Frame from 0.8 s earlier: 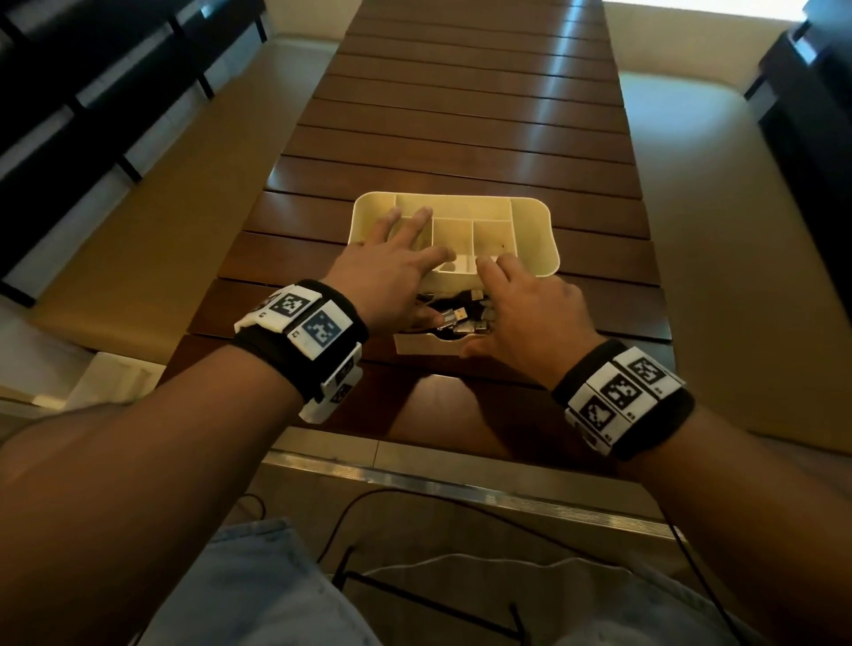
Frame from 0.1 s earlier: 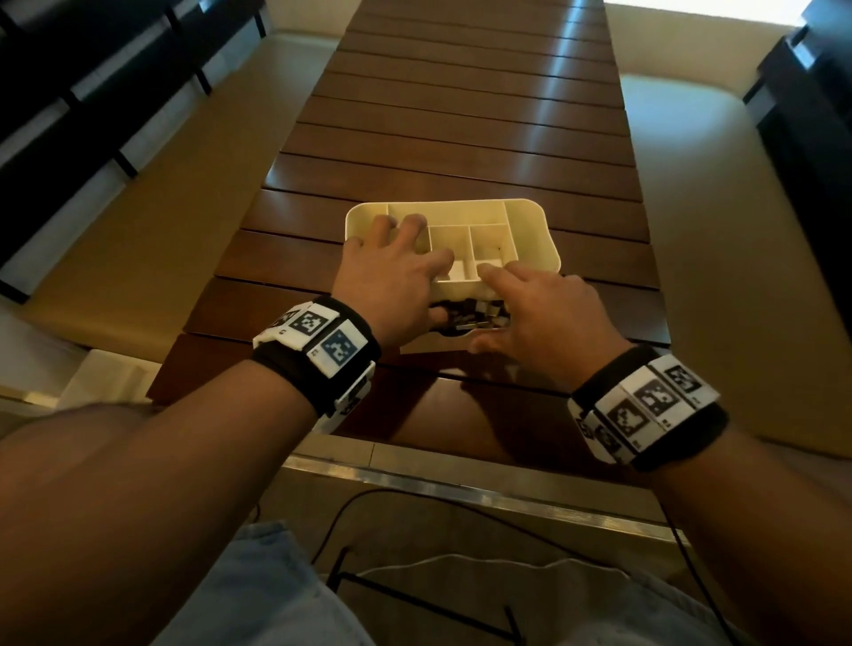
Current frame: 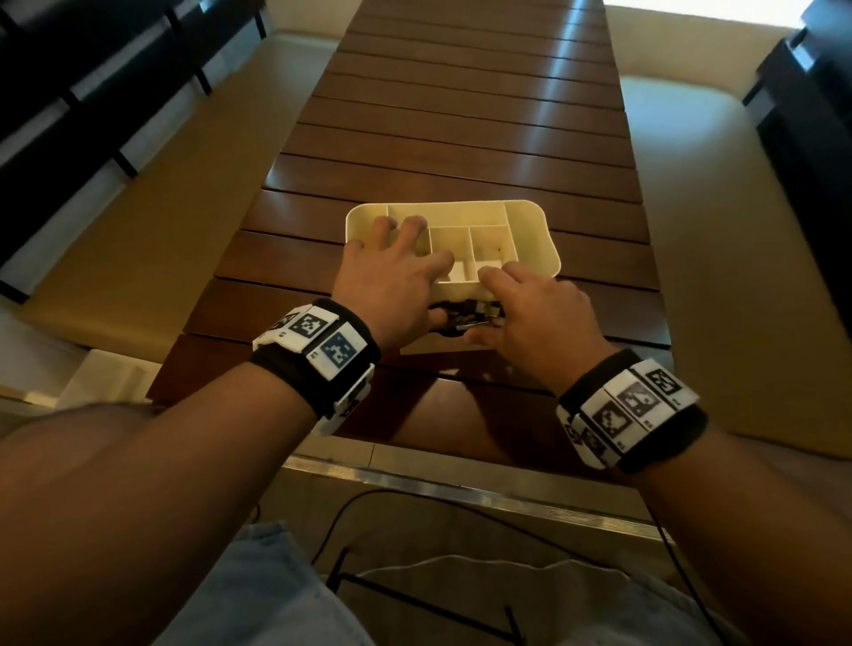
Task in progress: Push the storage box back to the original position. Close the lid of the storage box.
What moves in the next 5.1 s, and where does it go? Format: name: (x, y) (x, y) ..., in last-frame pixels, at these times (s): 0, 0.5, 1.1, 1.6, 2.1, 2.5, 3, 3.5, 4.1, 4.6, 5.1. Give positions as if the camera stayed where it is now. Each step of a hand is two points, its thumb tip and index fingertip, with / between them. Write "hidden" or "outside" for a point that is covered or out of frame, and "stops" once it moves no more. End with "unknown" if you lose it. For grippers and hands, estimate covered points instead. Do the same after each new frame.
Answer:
left hand: (445, 315)/(443, 264) (461, 324)/(440, 270) (444, 316)/(436, 265) (445, 310)/(434, 267) (441, 307)/(432, 266) (440, 306)/(434, 261) (444, 307)/(432, 264) (447, 309)/(433, 265) (444, 322)/(434, 275) (435, 319)/(425, 211) (439, 312)/(430, 214)
right hand: (463, 337)/(479, 280) (465, 304)/(482, 288) (475, 318)/(486, 272) (471, 300)/(496, 260) (480, 304)/(465, 305) (462, 301)/(470, 296) (487, 294)/(486, 303) (482, 309)/(487, 304) (480, 308)/(485, 243) (483, 312)/(465, 232) (473, 309)/(457, 240)

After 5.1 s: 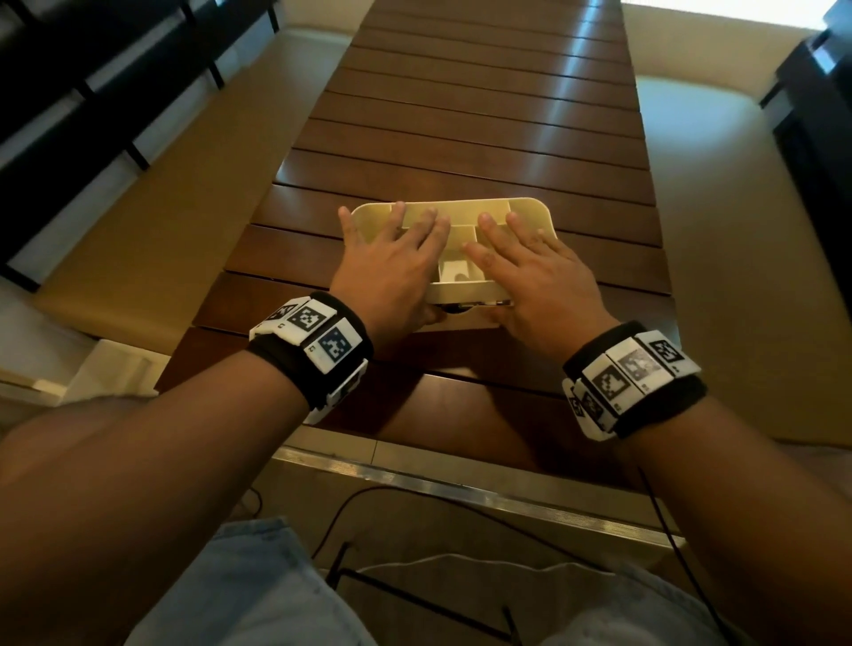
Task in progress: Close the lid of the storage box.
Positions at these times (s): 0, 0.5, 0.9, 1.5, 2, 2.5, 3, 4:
cream storage box with drawer: (454, 262) (453, 262) (453, 262) (451, 256) (453, 254) (454, 250) (458, 241) (596, 173)
left hand: (448, 311)/(442, 212) (439, 317)/(440, 219) (427, 309)/(438, 218) (430, 304)/(432, 216) (426, 297)/(435, 213) (434, 302)/(435, 218) (420, 297)/(410, 217) (389, 433)/(396, 395)
right hand: (483, 310)/(468, 239) (474, 303)/(467, 233) (475, 304)/(467, 236) (479, 309)/(473, 222) (478, 303)/(465, 225) (471, 301)/(463, 222) (471, 284)/(466, 230) (599, 210)/(611, 155)

